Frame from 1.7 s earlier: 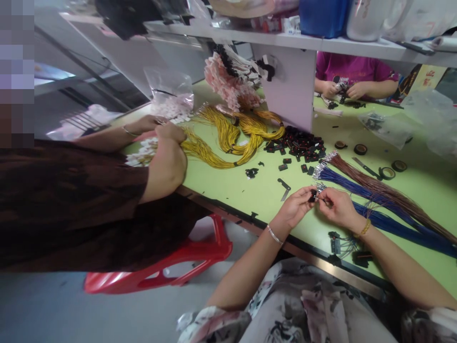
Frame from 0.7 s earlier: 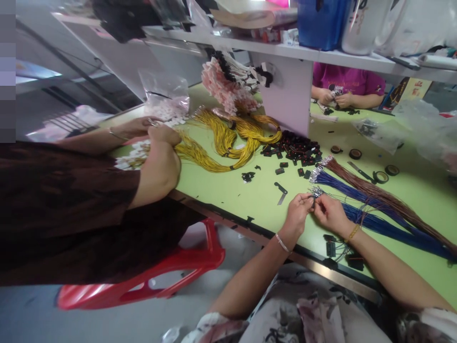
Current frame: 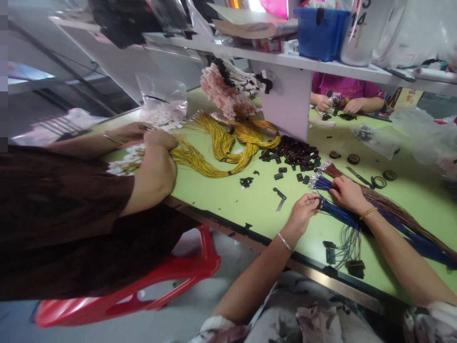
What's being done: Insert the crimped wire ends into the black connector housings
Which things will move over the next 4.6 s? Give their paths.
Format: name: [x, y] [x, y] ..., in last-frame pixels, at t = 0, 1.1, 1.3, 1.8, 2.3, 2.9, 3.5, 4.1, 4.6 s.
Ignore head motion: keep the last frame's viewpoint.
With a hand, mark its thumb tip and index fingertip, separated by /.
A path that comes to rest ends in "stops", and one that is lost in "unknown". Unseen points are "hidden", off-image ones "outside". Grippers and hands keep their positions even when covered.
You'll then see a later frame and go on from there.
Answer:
black connector housing: [319, 202] [318, 201] [318, 202] [317, 204] [317, 204] [315, 201] [327, 210] stops
dark blue crimped wire: [332, 187] [329, 193] [327, 201] [327, 204] [325, 206] [326, 205] hidden hidden hidden
brown crimped wire: hidden hidden hidden hidden hidden [341, 184] [338, 195] [336, 201] [337, 209]
left hand: [322, 200]/[319, 198] [319, 201]/[316, 197] [318, 201]/[317, 196] [318, 202]/[318, 197] [319, 203]/[317, 198] [317, 199]/[314, 197] [330, 213]/[328, 207] [326, 208]/[324, 204] [326, 208]/[325, 205]
right hand: [334, 188]/[334, 189] [327, 193]/[328, 195] [326, 203]/[328, 206] [326, 207]/[326, 209] [323, 207]/[323, 209] [339, 192]/[337, 192] [338, 199]/[338, 199] [337, 201]/[337, 205] [335, 210]/[337, 212]

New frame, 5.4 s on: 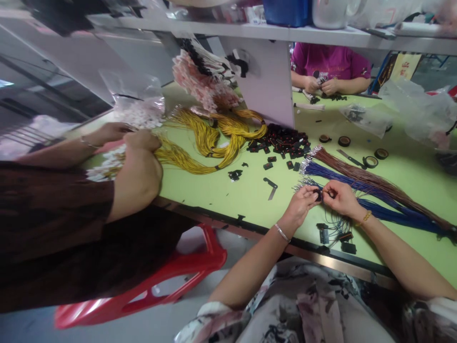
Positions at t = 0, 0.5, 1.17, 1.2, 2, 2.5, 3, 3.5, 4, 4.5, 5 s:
black connector housing: [318, 194] [318, 195] [331, 216] [332, 217] [353, 252] stops
black connector housing: hidden hidden hidden hidden hidden hidden [283, 182] [300, 188] [305, 193] stops
pile of black connector housings: [285, 142] [285, 142] [285, 142] [285, 142] [281, 141] [279, 146] [280, 151] stops
teal-blue crimped wire: hidden hidden hidden hidden hidden hidden [317, 186] [316, 190] [315, 194] stops
left hand: [318, 195]/[315, 190] [320, 194]/[317, 190] [381, 277]/[386, 266] [382, 278]/[386, 267] [297, 145]/[291, 139] [283, 163]/[284, 160] [288, 185]/[289, 180] [303, 186]/[298, 188] [306, 189]/[306, 189] [306, 190]/[304, 193] [307, 190]/[305, 195]
right hand: [325, 195]/[326, 197] [324, 195]/[325, 199] [319, 198]/[318, 188] [318, 198]/[316, 188] [318, 196]/[319, 196] [320, 191]/[321, 195] [317, 186]/[319, 190] [315, 194]/[316, 196] [315, 198]/[315, 200] stops

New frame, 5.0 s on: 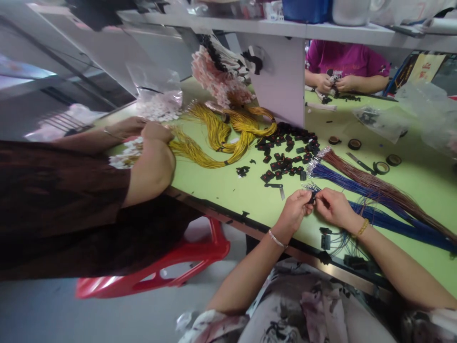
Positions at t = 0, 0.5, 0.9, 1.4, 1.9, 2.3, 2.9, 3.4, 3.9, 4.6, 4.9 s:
black connector housing: [313, 197] [312, 198] [315, 197] [317, 195] [317, 196] [318, 197] [322, 190] stops
dark blue crimped wire: hidden [322, 176] [321, 180] [327, 195] [327, 196] [326, 197] [333, 195] hidden hidden hidden hidden
brown crimped wire: hidden hidden hidden hidden hidden hidden hidden [344, 160] [326, 161] [331, 188] [331, 189]
left hand: [314, 193]/[311, 197] [315, 193]/[311, 194] [315, 194]/[312, 193] [317, 192]/[315, 190] [318, 192]/[315, 191] [320, 195]/[316, 193] [326, 187]/[322, 188] [325, 188]/[322, 188] [324, 188]/[320, 188] stops
right hand: [318, 201]/[318, 204] [320, 183]/[318, 184] [321, 181]/[321, 184] [327, 197]/[329, 200] [326, 198]/[328, 201] [324, 199]/[326, 202] [334, 173]/[333, 177] [343, 160]/[345, 163] [323, 163]/[325, 167] [330, 191]/[333, 195] [331, 191]/[334, 195]

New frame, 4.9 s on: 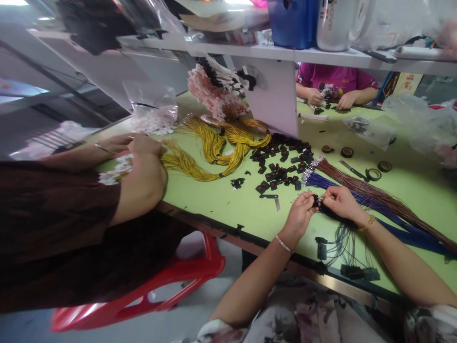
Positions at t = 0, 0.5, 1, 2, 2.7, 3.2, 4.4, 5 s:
black connector housing: [316, 201] [318, 205] [380, 277] [368, 272] hidden hidden hidden hidden
black connector housing: hidden hidden hidden hidden [300, 181] [294, 189] [304, 203] [309, 202]
teal-blue crimped wire: hidden hidden hidden [323, 200] [315, 197] [314, 198] [312, 203] [319, 205]
left hand: [315, 197]/[314, 197] [320, 200]/[315, 200] [381, 298]/[383, 292] [300, 209]/[304, 212] [305, 188]/[304, 186] [293, 192]/[297, 182] [308, 204]/[307, 198] [311, 202]/[311, 196]
right hand: [325, 200]/[329, 204] [325, 203]/[327, 207] [322, 208]/[324, 204] [323, 204]/[325, 204] [314, 199]/[315, 199] [312, 199]/[314, 203] [310, 208]/[312, 212] [324, 183]/[324, 184]

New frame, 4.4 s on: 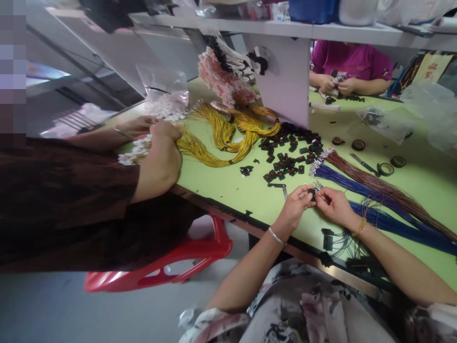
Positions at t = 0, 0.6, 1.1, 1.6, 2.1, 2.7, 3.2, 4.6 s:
black connector housing: [313, 193] [318, 193] [321, 191] [319, 190] [319, 191] [319, 193] [321, 193] [322, 190]
teal-blue crimped wire: [321, 194] [328, 197] [331, 195] hidden hidden hidden hidden hidden
dark blue crimped wire: hidden [332, 174] [324, 165] [329, 189] [329, 192] [327, 194] hidden hidden
left hand: [316, 195]/[315, 189] [320, 193]/[319, 187] [325, 191]/[323, 186] [319, 190]/[319, 185] [319, 191]/[319, 186] [322, 192]/[320, 187] [324, 192]/[321, 188] [323, 189]/[323, 184]
right hand: [318, 199]/[320, 203] [333, 176]/[333, 177] [325, 169]/[327, 172] [328, 191]/[330, 194] [328, 195]/[330, 197] [325, 196]/[326, 198] [332, 182]/[331, 186] [331, 191]/[335, 193]

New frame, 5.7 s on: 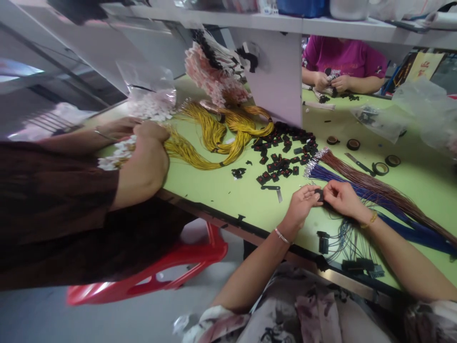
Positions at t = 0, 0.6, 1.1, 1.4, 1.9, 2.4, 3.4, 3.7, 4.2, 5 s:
black connector housing: hidden hidden hidden [286, 171] [307, 190] [306, 193] [309, 197] [309, 197] [316, 194] [313, 193]
teal-blue crimped wire: hidden hidden [322, 190] [317, 185] [316, 191] [315, 194] [315, 197] [318, 201] [326, 199] hidden
dark blue crimped wire: hidden hidden hidden hidden hidden hidden hidden hidden [323, 170] [323, 192]
left hand: [322, 195]/[319, 189] [341, 220]/[350, 218] [296, 176]/[296, 178] [296, 172]/[294, 174] [306, 187]/[308, 183] [305, 190]/[308, 187] [311, 195]/[308, 192] [310, 194]/[307, 193] [317, 189]/[316, 188] [312, 188]/[313, 186]
right hand: [325, 194]/[328, 197] [327, 195]/[329, 199] [323, 192]/[326, 195] [316, 188]/[318, 189] [314, 192]/[315, 195] [315, 198]/[317, 202] [313, 202]/[317, 208] [316, 191]/[316, 196] [323, 172]/[323, 174] [322, 195]/[324, 198]

